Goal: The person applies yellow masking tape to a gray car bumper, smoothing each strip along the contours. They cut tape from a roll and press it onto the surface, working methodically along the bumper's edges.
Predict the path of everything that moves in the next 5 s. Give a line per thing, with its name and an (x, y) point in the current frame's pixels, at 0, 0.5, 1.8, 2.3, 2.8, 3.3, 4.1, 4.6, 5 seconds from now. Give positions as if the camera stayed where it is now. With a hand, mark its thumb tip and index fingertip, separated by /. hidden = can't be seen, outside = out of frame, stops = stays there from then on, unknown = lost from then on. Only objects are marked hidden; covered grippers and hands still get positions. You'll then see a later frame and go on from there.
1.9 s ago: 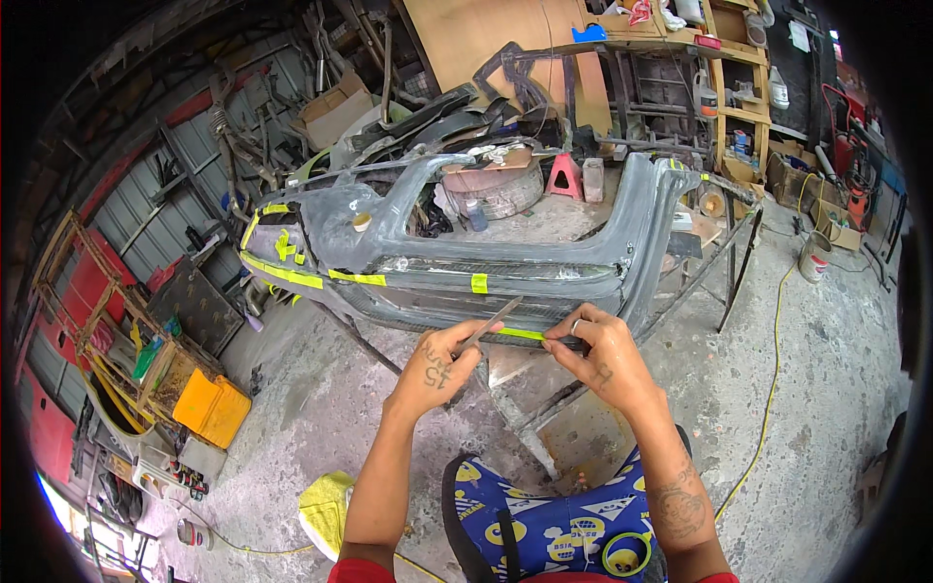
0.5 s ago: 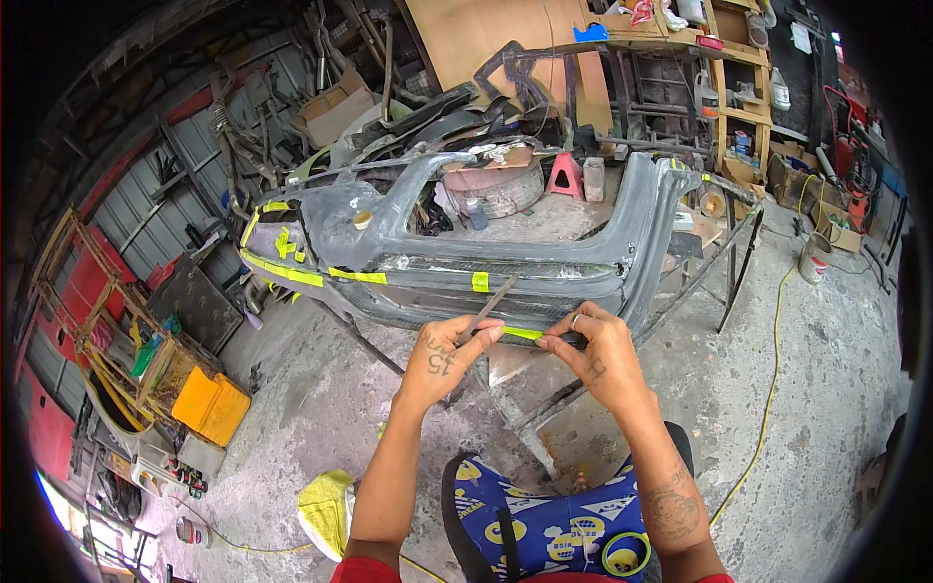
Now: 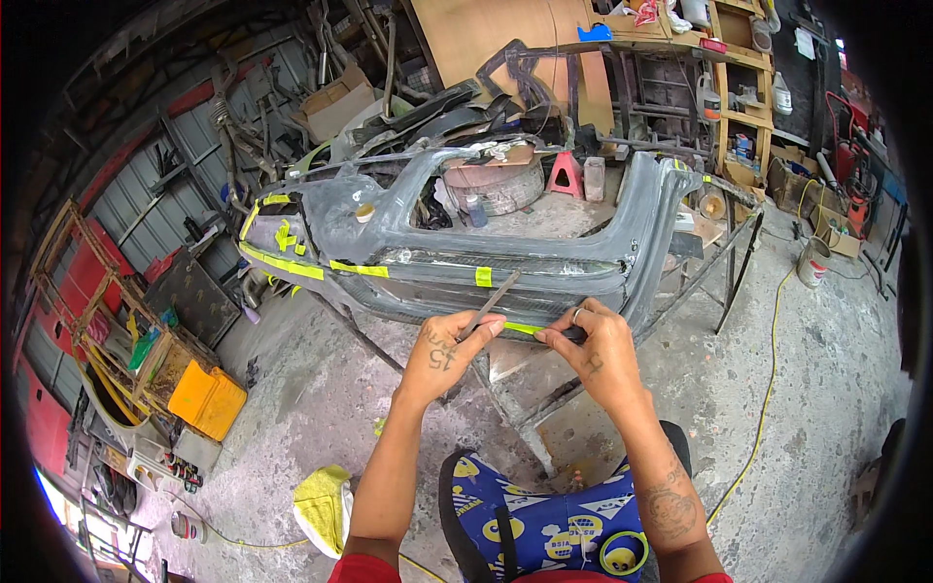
thin metal blade tool: (490, 303) (481, 298) (505, 302) (500, 299) (503, 295) (429, 321) (404, 434) (417, 430) (419, 431)
left hand: (498, 328)/(497, 321) (488, 328)/(488, 318) (501, 321)/(492, 321) (500, 320)/(492, 319) (502, 319)/(494, 320) (447, 339)/(450, 338) (419, 451)/(432, 455) (432, 448)/(442, 454) (433, 448)/(444, 454)
right hand: (545, 338)/(554, 332) (543, 346)/(557, 332) (546, 339)/(558, 333) (546, 342)/(554, 329) (547, 343)/(549, 327) (550, 345)/(552, 326) (556, 359)/(548, 323) stops

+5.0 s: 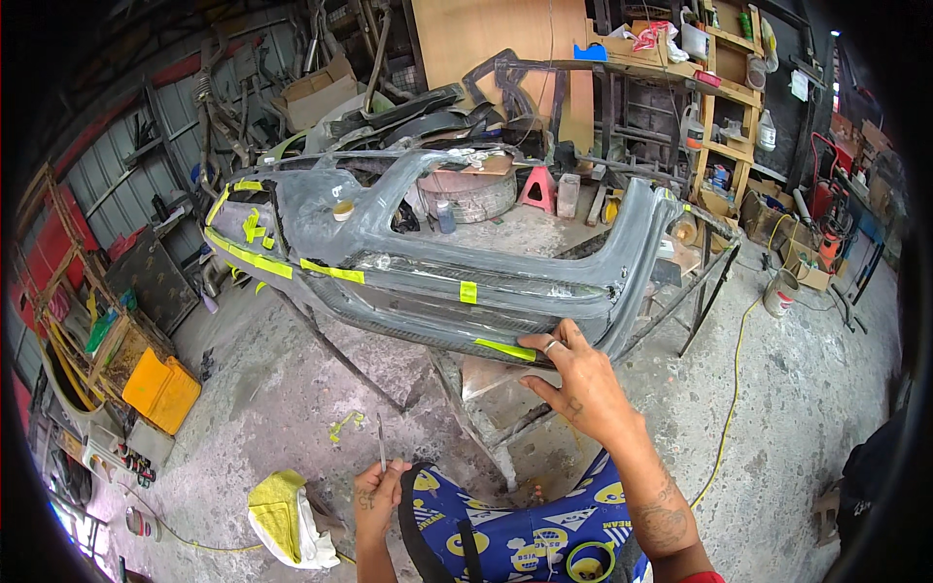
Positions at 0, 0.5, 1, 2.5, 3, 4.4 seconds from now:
thin metal blade tool: (382, 445) (387, 447) (390, 449) (395, 448) (394, 447) (381, 425)
left hand: (397, 463)/(407, 469) (402, 463)/(410, 470) (404, 462)/(416, 468) (411, 470)/(421, 477) (409, 468)/(419, 475) (371, 448)/(385, 444)
right hand: (534, 379)/(527, 339) (531, 382)/(521, 344) (535, 364)/(534, 353) (527, 355)/(545, 353) (537, 359)/(545, 351) (527, 444)/(526, 422)

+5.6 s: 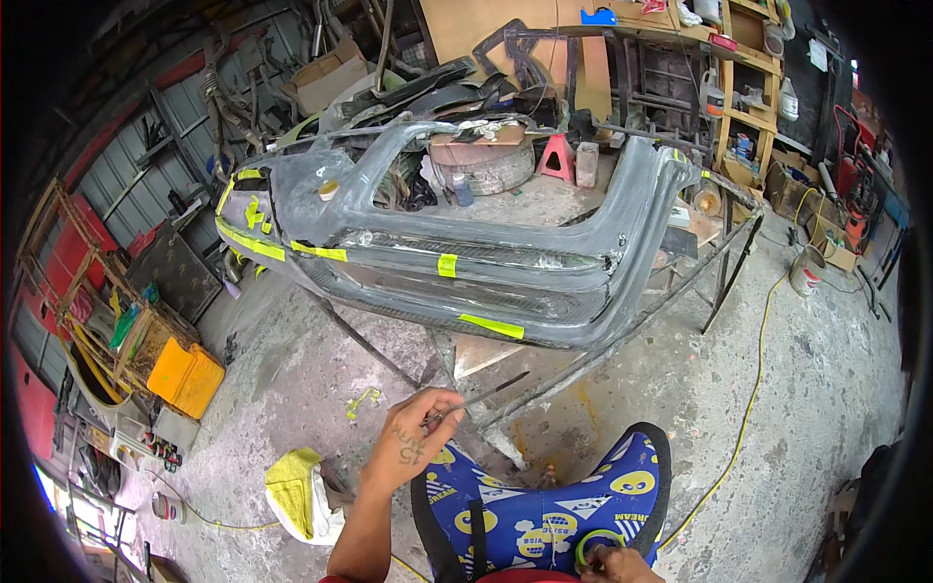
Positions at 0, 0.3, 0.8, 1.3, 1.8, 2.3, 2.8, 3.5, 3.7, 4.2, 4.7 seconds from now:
thin metal blade tool: (484, 395) (492, 407) (501, 404) (503, 407) (509, 398) stops
roll of yellow masking tape: (599, 549) (591, 541) (582, 538) (582, 537) (583, 489) (584, 473) (592, 468) (602, 467) (608, 470) (606, 473) (613, 472)
left hand: (458, 417)/(459, 400) (465, 435)/(468, 410) (477, 443)/(469, 390) (478, 446)/(463, 390) (539, 523)/(537, 505) (548, 515)/(551, 503) (557, 502)/(560, 491) (556, 490)/(560, 474) (558, 494)/(561, 474) (555, 489)/(560, 475) (567, 492)/(573, 476)
right hand: (580, 575)/(589, 564) (586, 561)/(590, 551) (576, 559)/(582, 547) (577, 557)/(585, 544) (562, 534)/(576, 508) (552, 528)/(565, 501) (551, 516)/(571, 498) (558, 507)/(574, 485) stops

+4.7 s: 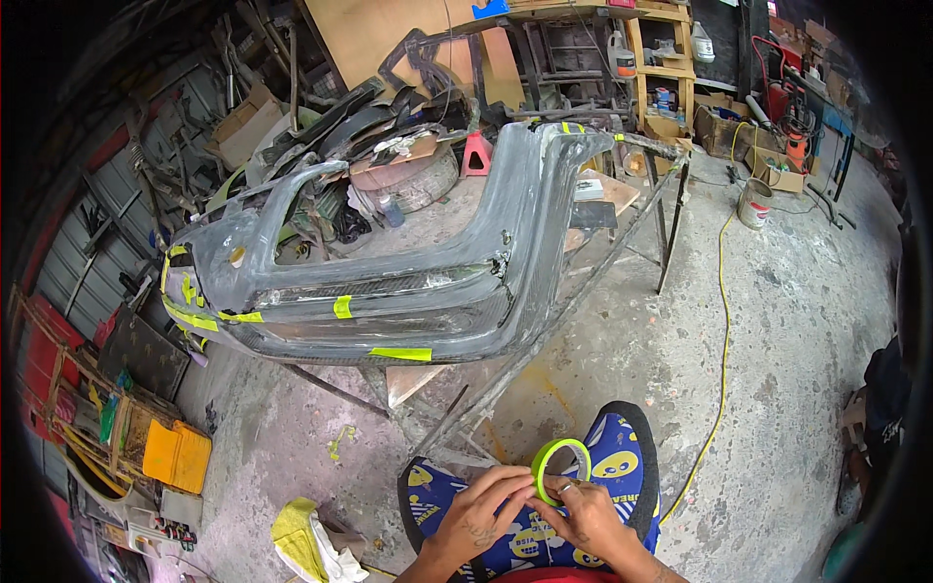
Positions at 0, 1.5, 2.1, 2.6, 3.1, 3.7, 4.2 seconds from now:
roll of yellow masking tape: (561, 471) (563, 489) (560, 508) (564, 538) (595, 538) (601, 551) (601, 551)
strip of yellow tape: hidden hidden (536, 533) (543, 570) (388, 485) (515, 350) (515, 317)
left hand: (529, 494)/(530, 478) (527, 507)/(521, 500) (511, 544)/(499, 537) (516, 576)/(503, 572) (374, 499)/(358, 500) (495, 369)/(486, 363) (483, 330)/(480, 322)
right hand: (532, 508)/(544, 484) (550, 516)/(558, 499) (553, 547)/(559, 529) (569, 573)/(570, 561) (582, 566)/(587, 550) (540, 362)/(535, 327) (532, 318)/(532, 316)

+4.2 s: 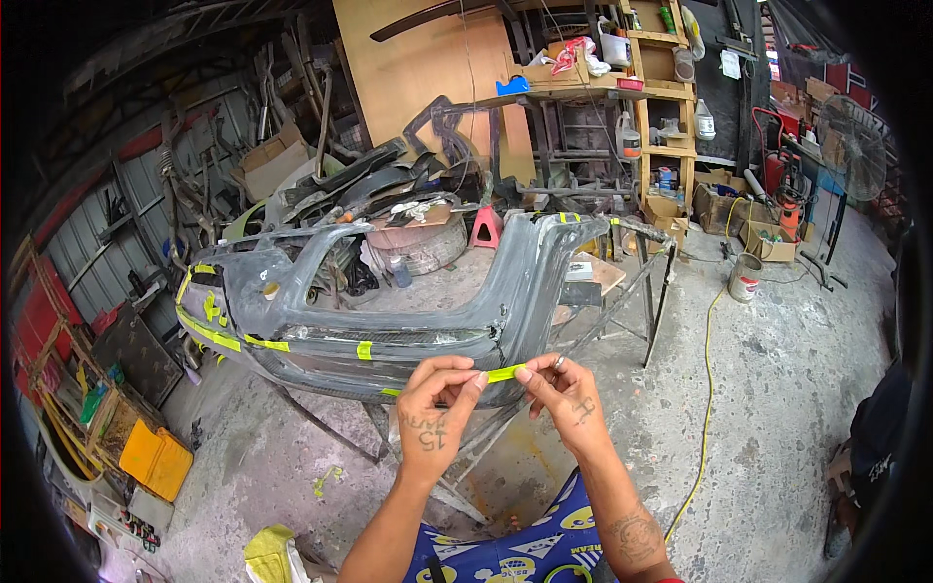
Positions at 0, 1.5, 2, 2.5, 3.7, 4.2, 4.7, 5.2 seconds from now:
strip of yellow tape: (504, 373) (495, 333) (494, 333) (495, 330) (511, 326) (540, 302) (555, 296) (545, 296)
left hand: (478, 381)/(476, 375) (476, 345)/(467, 347) (479, 346)/(466, 348) (481, 345)/(464, 347) (485, 338)/(473, 340) (506, 309)/(499, 306) (523, 308)/(510, 297) (509, 304)/(500, 298)
right hand: (519, 375)/(519, 374) (512, 325)/(515, 331) (508, 325)/(516, 332) (512, 324)/(535, 335) (526, 330)/(547, 336) (559, 298)/(575, 308) (575, 295)/(588, 305) (569, 290)/(580, 303)

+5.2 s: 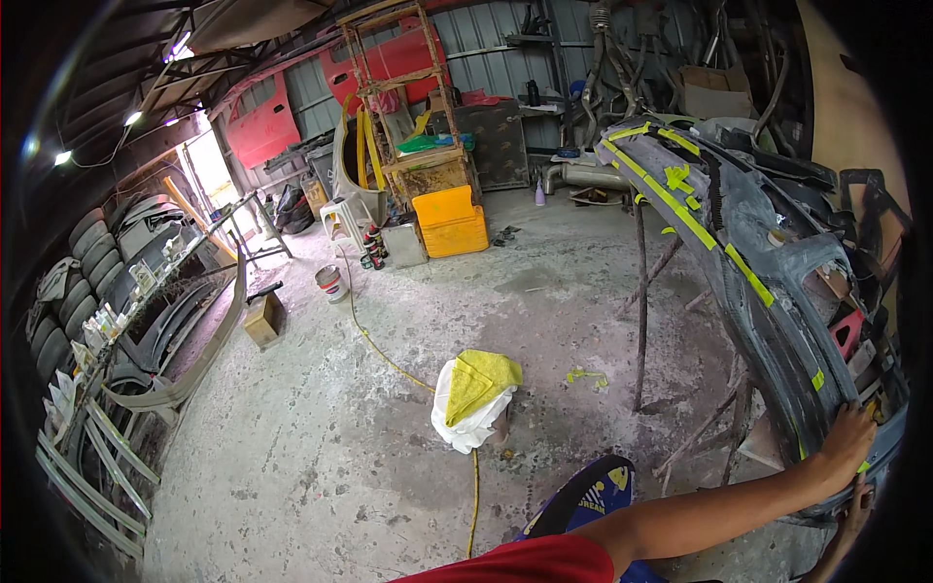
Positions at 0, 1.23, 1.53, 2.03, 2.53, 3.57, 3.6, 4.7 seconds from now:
left hand: (860, 448)/(861, 434) (842, 461)/(856, 461) (843, 462)/(857, 457) (840, 472)/(857, 459) (842, 474)/(859, 461) (844, 457)/(855, 447) stops

